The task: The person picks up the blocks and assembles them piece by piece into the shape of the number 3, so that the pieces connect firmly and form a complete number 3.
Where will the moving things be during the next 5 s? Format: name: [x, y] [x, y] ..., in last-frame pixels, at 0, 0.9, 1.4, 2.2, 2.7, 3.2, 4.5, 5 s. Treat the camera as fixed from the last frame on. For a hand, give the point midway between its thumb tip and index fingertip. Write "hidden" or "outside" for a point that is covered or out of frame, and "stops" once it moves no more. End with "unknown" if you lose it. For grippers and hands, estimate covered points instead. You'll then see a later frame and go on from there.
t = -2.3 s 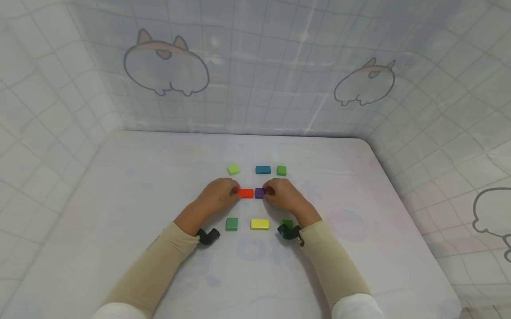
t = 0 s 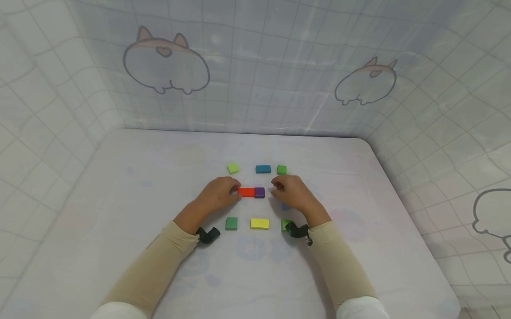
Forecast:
green square block: hidden [284, 186] [285, 186] [284, 186] [283, 185] [279, 185] [271, 183] [270, 184]
right hand: [264, 189] [278, 184] [282, 186] [282, 187] [280, 187] [276, 186] [267, 185] [266, 185]

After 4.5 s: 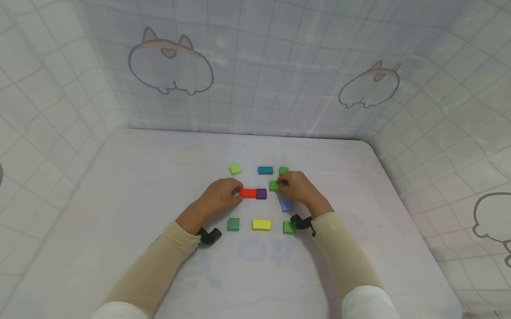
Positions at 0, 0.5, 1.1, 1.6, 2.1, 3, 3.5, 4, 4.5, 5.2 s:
right hand: [270, 187] [268, 187] [266, 187] [265, 187] [264, 187] [263, 187] [263, 188] [270, 188] [275, 194] [281, 203]

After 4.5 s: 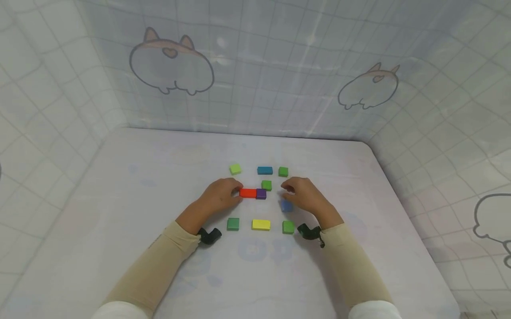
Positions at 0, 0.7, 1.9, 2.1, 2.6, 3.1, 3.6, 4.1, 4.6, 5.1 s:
light blue square block: [287, 206] [285, 205] [284, 206] [283, 206] [278, 206] [273, 207] [270, 206] [267, 204] stops
right hand: [275, 193] [280, 203] [282, 208] [281, 208] [276, 209] [269, 209] [266, 209] stops

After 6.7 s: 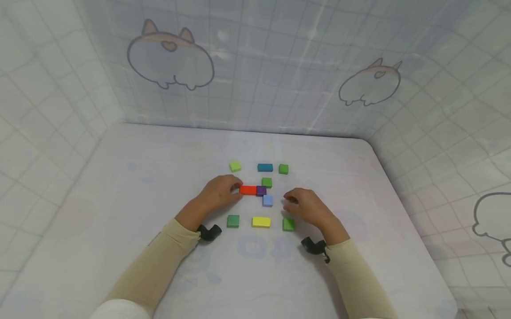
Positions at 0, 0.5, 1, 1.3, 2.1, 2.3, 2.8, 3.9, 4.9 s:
green square block: [288, 224] [288, 224] [287, 224] [287, 223] [283, 222] [281, 221] [276, 219] [270, 217] [268, 214]
left hand: [234, 192] [233, 191] [240, 204] [245, 215] [247, 225] [246, 225] [243, 225] stops
right hand: [276, 205] [283, 217] [283, 225] [283, 228] [279, 226] [276, 225] [272, 222] [267, 221] [265, 219]

